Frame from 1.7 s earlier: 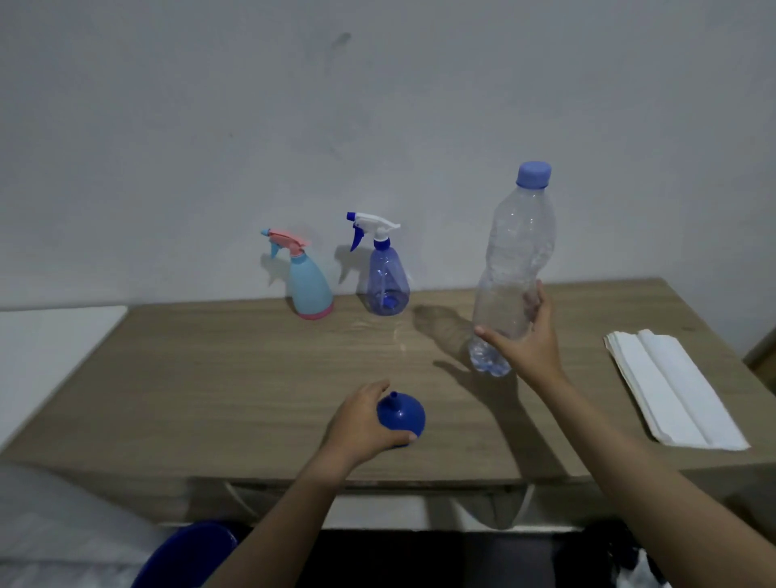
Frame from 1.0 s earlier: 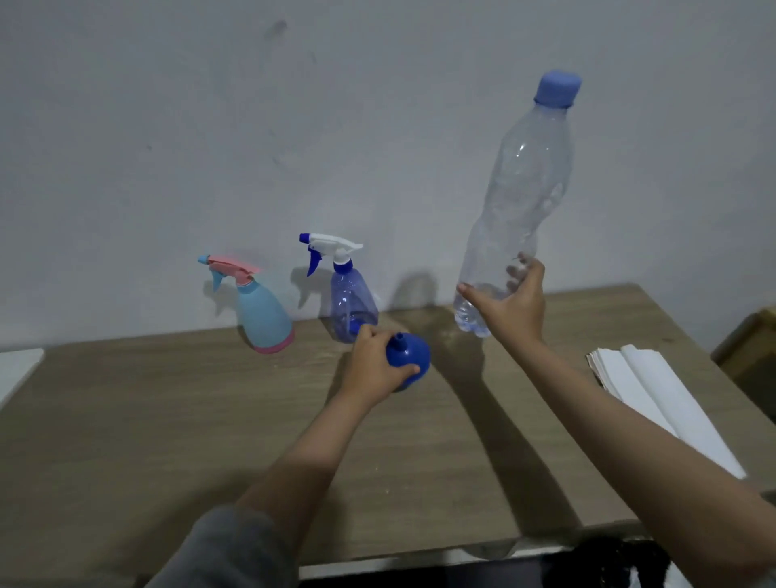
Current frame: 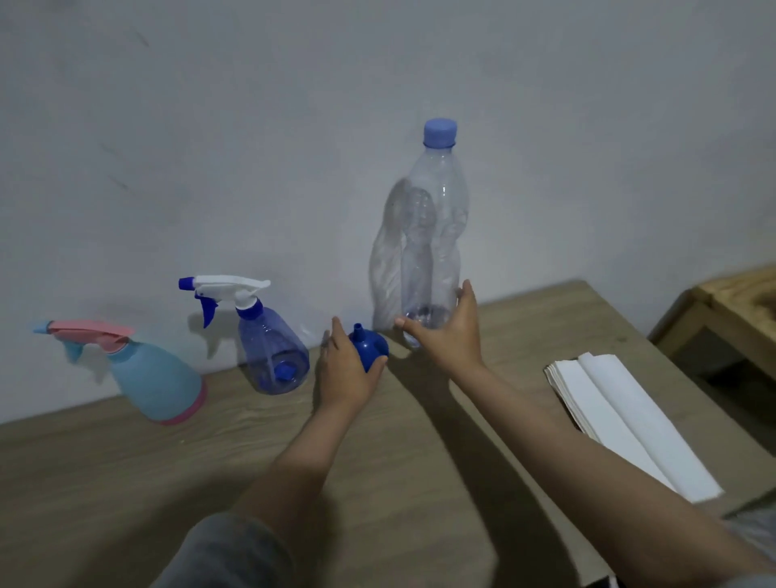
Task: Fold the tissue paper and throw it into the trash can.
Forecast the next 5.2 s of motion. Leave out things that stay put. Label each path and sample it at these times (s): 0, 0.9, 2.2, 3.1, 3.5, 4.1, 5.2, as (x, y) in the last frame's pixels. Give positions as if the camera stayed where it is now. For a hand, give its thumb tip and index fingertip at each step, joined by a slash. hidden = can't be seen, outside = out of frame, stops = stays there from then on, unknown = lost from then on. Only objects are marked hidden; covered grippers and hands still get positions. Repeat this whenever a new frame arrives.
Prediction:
clear plastic water bottle with blue cap: (433, 236) (424, 257) stops
white tissue sheet: (637, 422) (624, 430) (688, 408) (731, 391) (727, 385) (750, 386) (333, 432)
left hand: (385, 359)/(333, 321) (628, 416)/(649, 387) (707, 313)/(715, 314) (709, 285)/(724, 293) (703, 284)/(725, 295) (716, 266)/(737, 276) (213, 431)/(230, 421)
right hand: (395, 318)/(457, 283) (661, 452)/(670, 451) outside outside outside outside (219, 529)/(233, 546)

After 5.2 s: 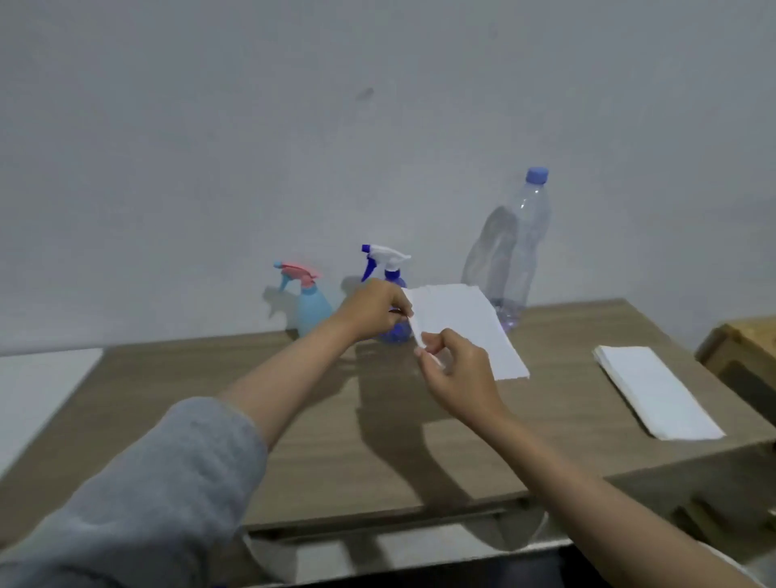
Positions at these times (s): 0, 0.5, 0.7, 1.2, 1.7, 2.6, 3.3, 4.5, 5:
white tissue sheet: (467, 330) (221, 399) (178, 434) (159, 460) (201, 447) (328, 407) (432, 392) (547, 428) (464, 455)
left hand: (400, 318)/(407, 316) (161, 402)/(175, 398) (114, 445)/(132, 435) (134, 459)/(140, 422) (177, 451)/(176, 415) (320, 405)/(321, 374) (429, 389)/(425, 360) (538, 429)/(532, 396) (452, 457)/(451, 418)
right hand: (419, 352)/(429, 358) (149, 430)/(155, 439) (101, 472)/(111, 482) (147, 453)/(159, 420) (191, 442)/(206, 407) (331, 401)/(344, 372) (439, 386)/(446, 360) (554, 424)/(561, 397) (468, 453)/(486, 420)

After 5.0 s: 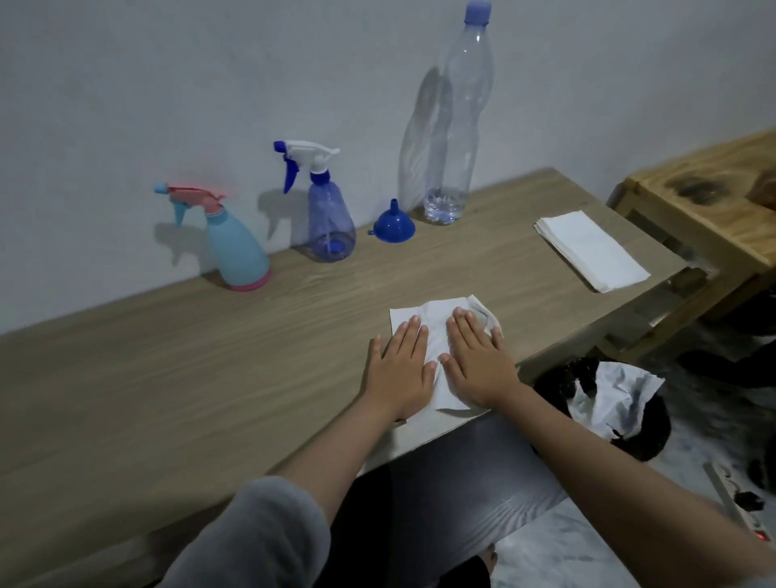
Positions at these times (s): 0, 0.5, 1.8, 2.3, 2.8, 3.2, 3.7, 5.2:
white tissue sheet: (441, 354) (343, 390) (263, 364) (363, 325) (464, 311) (520, 335) (620, 368) (659, 386)
left hand: (431, 359)/(421, 323) (327, 400)/(318, 360) (248, 367)/(240, 332) (357, 325)/(347, 295) (461, 308)/(449, 281) (520, 332)/(512, 306) (613, 355)/(629, 350) (652, 398)/(638, 382)
right hand: (445, 351)/(454, 316) (343, 388)/(356, 347) (266, 357)/(272, 319) (367, 320)/(361, 290) (470, 304)/(460, 276) (530, 327)/(519, 301) (627, 352)/(638, 343) (675, 383)/(674, 378)

